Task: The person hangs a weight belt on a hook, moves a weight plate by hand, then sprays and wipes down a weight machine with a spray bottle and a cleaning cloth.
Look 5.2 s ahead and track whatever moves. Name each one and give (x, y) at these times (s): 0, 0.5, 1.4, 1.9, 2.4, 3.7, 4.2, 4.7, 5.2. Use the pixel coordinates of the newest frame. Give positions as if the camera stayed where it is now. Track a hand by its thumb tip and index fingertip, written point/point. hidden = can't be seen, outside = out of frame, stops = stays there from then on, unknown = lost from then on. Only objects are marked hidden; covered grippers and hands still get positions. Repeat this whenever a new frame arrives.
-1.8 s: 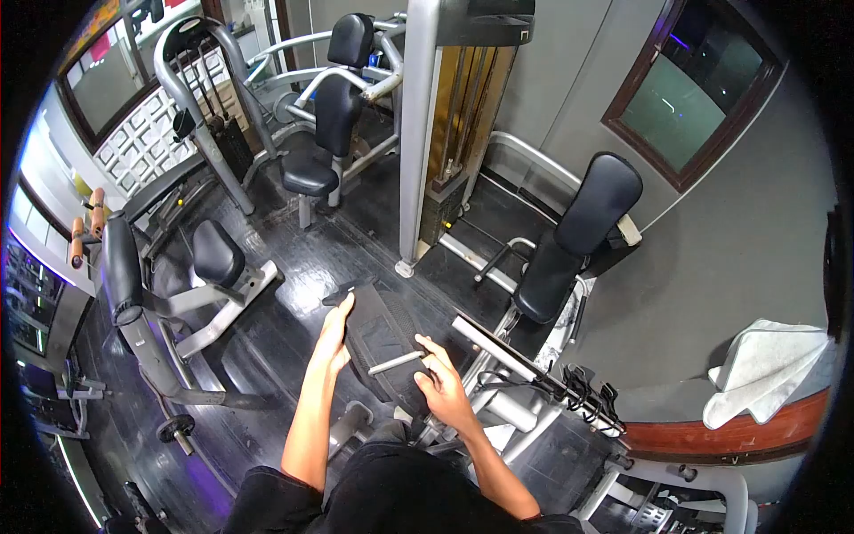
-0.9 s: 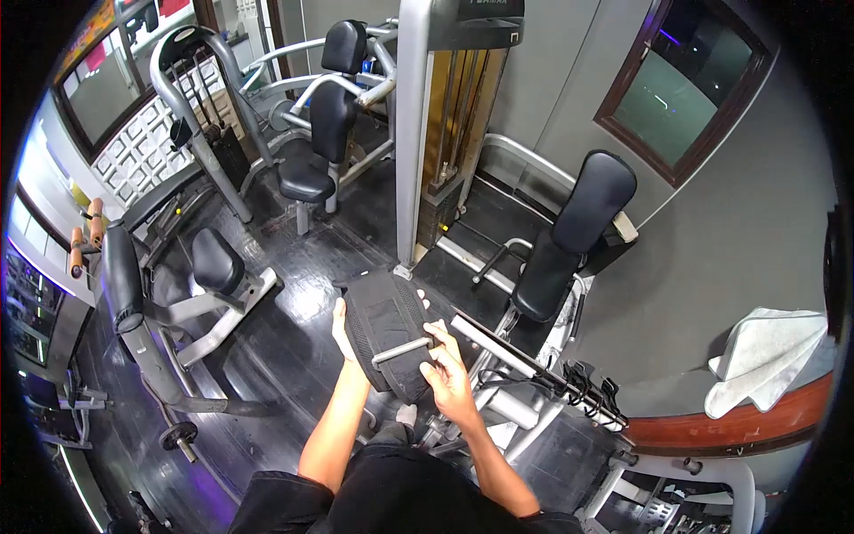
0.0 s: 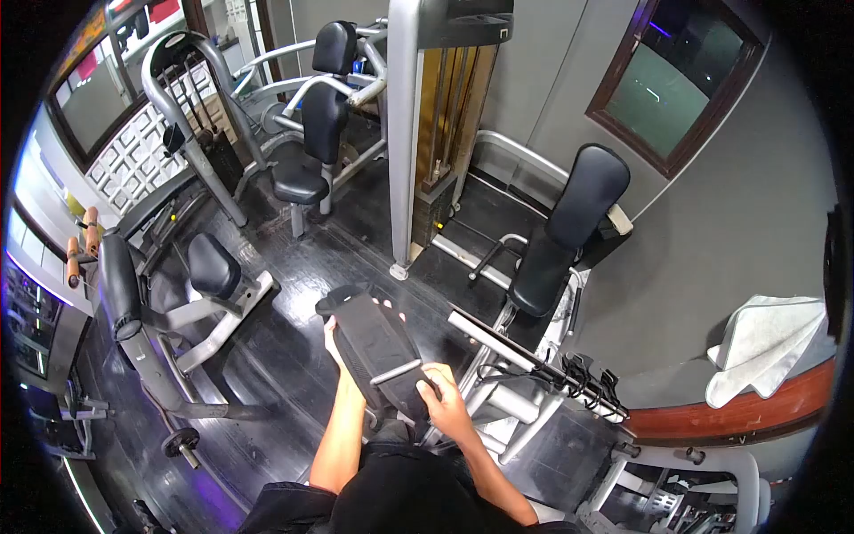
black weightlifting belt: (376, 354) (372, 346) (350, 301) (377, 317) (381, 326) (396, 345) (416, 343) (420, 362) (380, 357)
left hand: (337, 315)/(375, 298) (323, 306)/(362, 289) (302, 279)/(321, 267) (329, 275)/(357, 271) (373, 327)/(371, 308) (406, 391)/(405, 378) (418, 429)/(423, 413) (424, 456)/(415, 444) (360, 337)/(368, 335)
right hand: (420, 384)/(420, 374) (419, 405)/(423, 408) (399, 360)/(399, 368) (394, 362)/(405, 361) (405, 358)/(409, 348) (495, 277)/(495, 284) (473, 268)/(462, 267) (458, 280)/(446, 288) (423, 336)/(418, 317)

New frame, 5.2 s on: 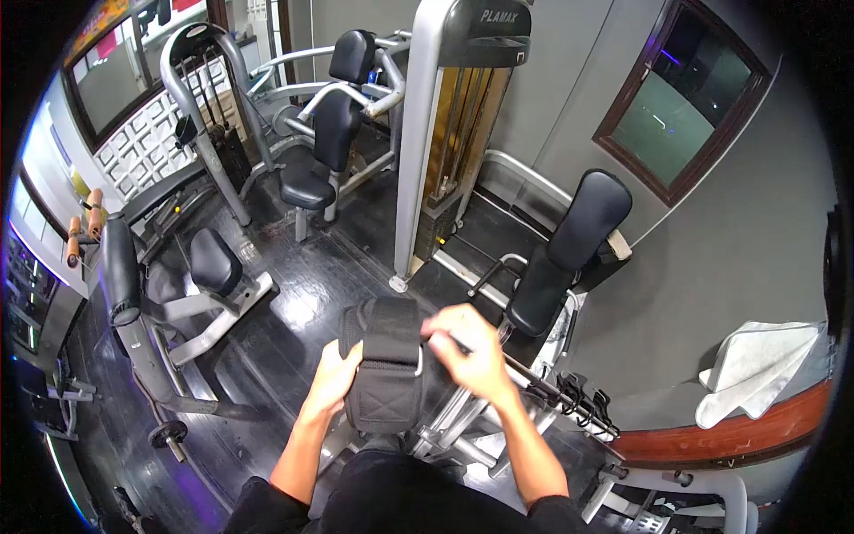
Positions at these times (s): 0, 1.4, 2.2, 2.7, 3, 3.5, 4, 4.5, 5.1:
black weightlifting belt: (386, 363) (470, 291) (717, 469) (753, 462) (760, 449) (761, 429) (766, 404) (759, 405) (778, 418)
left hand: (367, 343)/(374, 342) (302, 271)/(338, 250) (717, 409)/(729, 374) unknown
right hand: (430, 345)/(427, 327) (631, 229)/(640, 215) unknown

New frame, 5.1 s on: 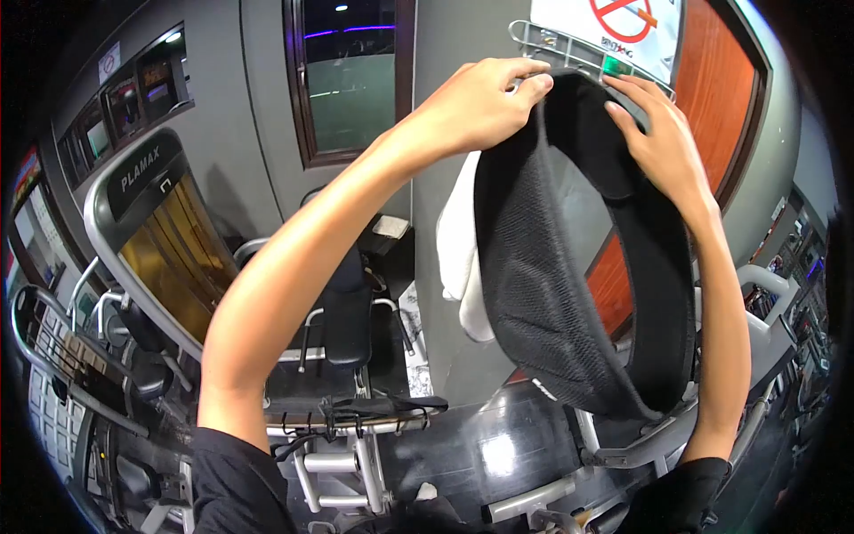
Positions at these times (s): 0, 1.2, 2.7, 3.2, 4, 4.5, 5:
black weightlifting belt: (580, 247) (590, 209) (567, 229) stops
black wrist strap with lifting hooks: hidden hidden (287, 411) (292, 427) (287, 434) (269, 452) (257, 484)
left hand: (546, 81)/(542, 67) (574, 234)/(504, 136) (298, 331)/(302, 314) (278, 425)/(273, 415) (286, 433)/(281, 430) (284, 471)/(285, 459) (278, 475)/(285, 488)
right hand: (618, 105)/(613, 79) (638, 241)/(662, 175) (459, 369)/(438, 355) (331, 426)/(329, 419) (307, 432)/(318, 436) (285, 430)/(291, 444) (276, 453)/(273, 448)

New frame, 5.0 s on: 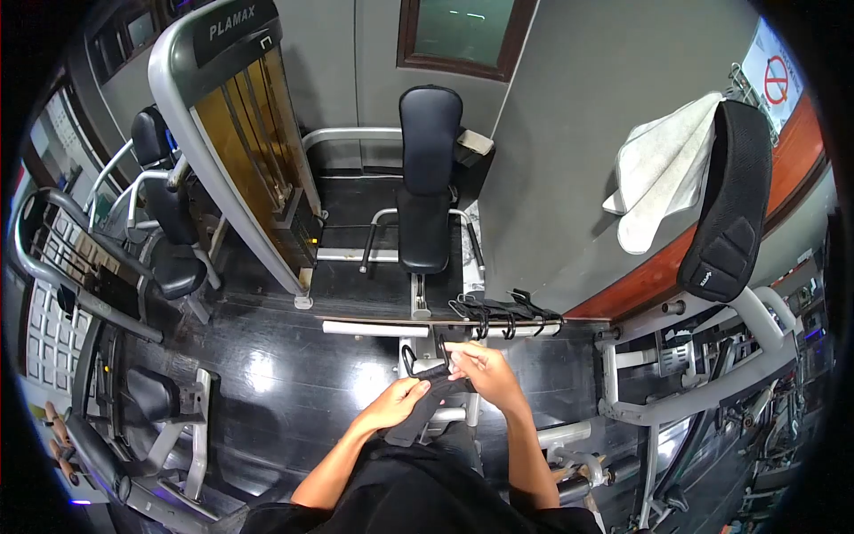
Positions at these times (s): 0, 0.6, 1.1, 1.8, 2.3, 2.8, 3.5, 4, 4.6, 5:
black weightlifting belt: (731, 203) (731, 203) (731, 203) (731, 203) (698, 189) (684, 177) (682, 178) (715, 197) stops
black wrist strap with lifting hooks: (422, 398) (460, 401) (576, 403) (750, 357) (787, 240) (779, 178) (759, 176) (764, 186) stops
left hand: (428, 385)/(427, 400) (443, 388)/(431, 407) (570, 369)/(574, 353) (756, 327)/(758, 315) (772, 130)/(769, 119) (754, 113)/(753, 111) (755, 114)/(753, 110) (744, 196)/(748, 193) (483, 346)/(476, 338) (486, 336)/(474, 334)
right hand: (454, 354)/(444, 348) (502, 380)/(498, 377) (591, 366)/(587, 370) (757, 321)/(757, 318) (796, 219)/(793, 207) (768, 135)/(765, 119) (752, 129)/(752, 125) (767, 267)/(774, 259) (531, 318)/(525, 313) (507, 327)/(504, 308)

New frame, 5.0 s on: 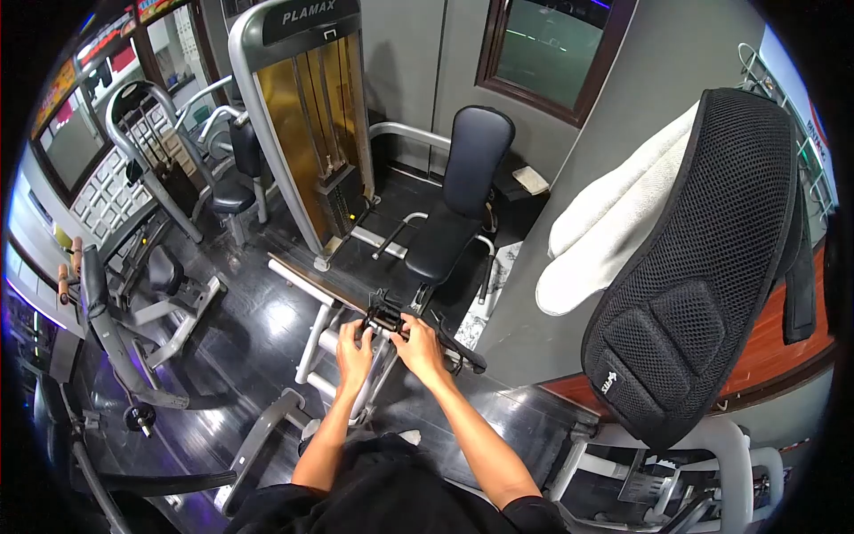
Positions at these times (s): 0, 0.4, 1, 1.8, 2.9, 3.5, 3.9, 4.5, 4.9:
black wrist strap with lifting hooks: (460, 350) (449, 344) (463, 341) (510, 340) (640, 472) (734, 432) (793, 356) (804, 246) (797, 218)
left hand: (367, 329)/(360, 322) (369, 329)/(362, 321) (369, 326)/(362, 319) (460, 341)/(465, 313) (657, 459)/(658, 455) (706, 489)/(722, 476) unknown
right hand: (393, 333)/(404, 316) (465, 342)/(469, 334) (483, 357)/(484, 348) (546, 359)/(543, 349) (658, 463)/(661, 453) (770, 416)/(767, 415) (823, 335)/(820, 330) unknown

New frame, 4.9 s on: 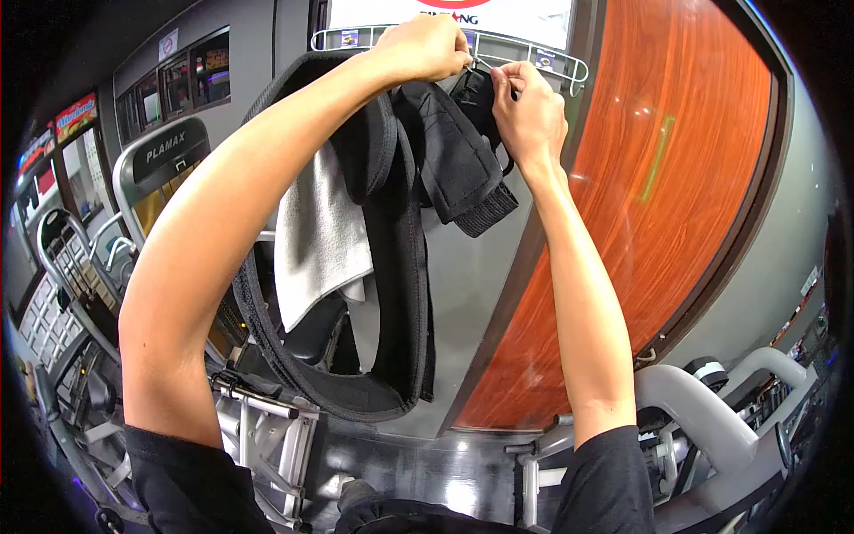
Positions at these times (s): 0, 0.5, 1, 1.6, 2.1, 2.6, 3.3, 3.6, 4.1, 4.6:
black wrist strap with lifting hooks: (480, 107) (479, 112) (404, 141) hidden hidden hidden hidden hidden hidden hidden
black wrist strap with lifting hooks: (232, 384) (232, 384) (232, 384) (232, 384) (232, 384) (235, 381) (233, 372) (249, 356) (246, 380) (296, 400)
left hand: (461, 60)/(460, 56) (447, 77)/(449, 70) (293, 260)/(291, 253) (233, 433)/(237, 432) (228, 414)/(228, 410) (219, 391)/(220, 387) (219, 389)/(222, 386) (220, 388)/(222, 385) (222, 378)/(222, 366) (265, 392)/(272, 387)

